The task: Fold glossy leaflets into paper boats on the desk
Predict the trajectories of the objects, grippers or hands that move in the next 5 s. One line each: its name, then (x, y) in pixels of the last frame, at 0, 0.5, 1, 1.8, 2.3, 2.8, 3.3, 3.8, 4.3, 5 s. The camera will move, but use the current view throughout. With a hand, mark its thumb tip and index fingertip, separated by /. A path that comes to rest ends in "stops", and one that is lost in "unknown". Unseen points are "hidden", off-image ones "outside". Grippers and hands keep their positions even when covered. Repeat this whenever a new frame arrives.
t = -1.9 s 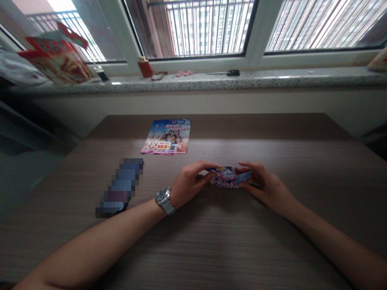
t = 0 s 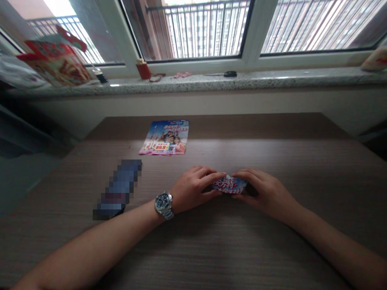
colorful paper boat: (229, 184) (229, 185) (229, 186) (229, 186) (231, 184) (237, 171) (253, 158) (252, 158) (252, 158) (256, 158)
left hand: (222, 192)/(226, 176) (221, 192)/(226, 174) (226, 195)/(225, 175) (224, 194)/(224, 177) (223, 192)/(225, 177) (216, 182)/(217, 157) (216, 186)/(219, 170) (216, 187)/(219, 171) (216, 187)/(219, 171) (208, 173)/(209, 160)
right hand: (236, 193)/(232, 178) (237, 192)/(230, 178) (234, 194)/(229, 178) (234, 193)/(230, 181) (237, 191)/(233, 180) (245, 179)/(243, 173) (259, 164)/(259, 160) (258, 164)/(257, 157) (257, 173)/(255, 172) (240, 186)/(240, 189)

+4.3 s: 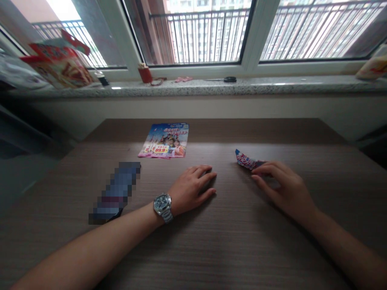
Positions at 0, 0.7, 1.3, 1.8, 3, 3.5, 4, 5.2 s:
colorful paper boat: (250, 163) (254, 163) (254, 163) (254, 163) (254, 163) (254, 163) (254, 163) (257, 155)
glossy leaflet: (165, 140) (165, 140) (171, 144) (190, 153) (209, 167) (213, 170) (213, 171) (224, 179)
glossy leaflet: hidden hidden hidden (170, 150) (189, 151) (192, 153) (188, 151) (182, 149)
left hand: (215, 191)/(218, 175) (207, 177)/(209, 164) (195, 163)/(188, 152) (208, 180)/(207, 164) (207, 176)/(206, 160) (209, 178)/(210, 164) (197, 166)/(195, 153) (216, 201)/(222, 180)
right hand: (256, 177)/(254, 176) (239, 190)/(239, 193) (239, 190)/(238, 193) (246, 184)/(240, 176) (236, 198)/(222, 183) (233, 200)/(220, 182) (237, 201)/(223, 185) (243, 186)/(235, 170)

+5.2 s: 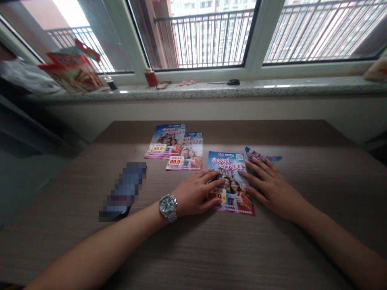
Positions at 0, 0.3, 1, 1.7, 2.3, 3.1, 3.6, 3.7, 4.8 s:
colorful paper boat: (262, 157) (268, 152) stops
glossy leaflet: (229, 180) (230, 180) (227, 178) (227, 178) (229, 184) (231, 186) (232, 191) stops
left hand: (220, 202)/(227, 181) (222, 202)/(227, 181) (222, 213)/(228, 181) (221, 197)/(228, 185) (221, 194)/(224, 193) (221, 192)/(226, 178) (221, 195)/(226, 184) (221, 196)/(226, 185) (219, 189)/(220, 171)
right hand: (247, 187)/(239, 172) (252, 179)/(246, 166) (247, 210)/(234, 186) (247, 204)/(239, 198) (251, 195)/(245, 193) (243, 188)/(239, 182) (243, 189)/(240, 176) stops

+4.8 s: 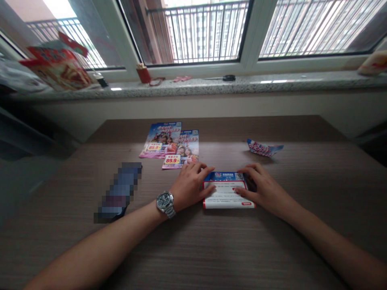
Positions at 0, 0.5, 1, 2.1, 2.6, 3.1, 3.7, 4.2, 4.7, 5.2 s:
right hand: (237, 188)/(237, 174) (237, 187)/(238, 176) (240, 184)/(237, 175) (239, 183)/(238, 176) stops

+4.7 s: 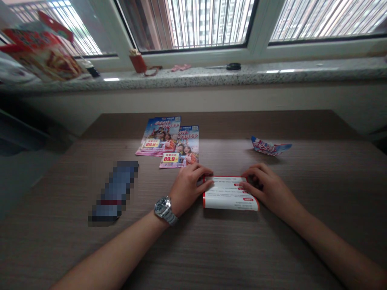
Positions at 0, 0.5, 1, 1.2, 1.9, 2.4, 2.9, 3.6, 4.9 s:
left hand: (213, 182)/(214, 175) (213, 182)/(215, 177) (212, 182)/(214, 180) (212, 177)/(214, 180) (225, 207)/(230, 192) (224, 202)/(233, 191) (225, 200)/(234, 190) (225, 204)/(232, 191) (225, 204)/(231, 192)
right hand: (242, 182)/(241, 179) (243, 182)/(241, 179) (241, 186)/(231, 182) (241, 186)/(231, 183) (242, 185)/(230, 182) (237, 192)/(231, 191) (232, 201)/(229, 197) (231, 203)/(228, 195) (250, 207)/(240, 191)

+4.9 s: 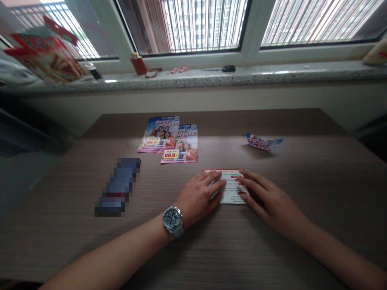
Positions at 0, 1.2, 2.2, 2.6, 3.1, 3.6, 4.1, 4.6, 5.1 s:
glossy leaflet: (227, 187) (225, 187) (219, 179) (222, 179) (223, 180) (223, 180) (223, 176) stops
left hand: (223, 194)/(228, 183) (202, 199)/(214, 181) (223, 210)/(229, 189) (223, 191)/(229, 175) (225, 186)/(228, 167) (225, 186)/(228, 167) (225, 181)/(226, 162) stops
right hand: (245, 195)/(236, 181) (232, 199)/(229, 172) (236, 186)/(229, 171) (237, 186)/(227, 173) (239, 180)/(237, 177) (240, 170)/(238, 171) (234, 156)/(234, 159) (234, 162)/(235, 163) (239, 180)/(238, 182)

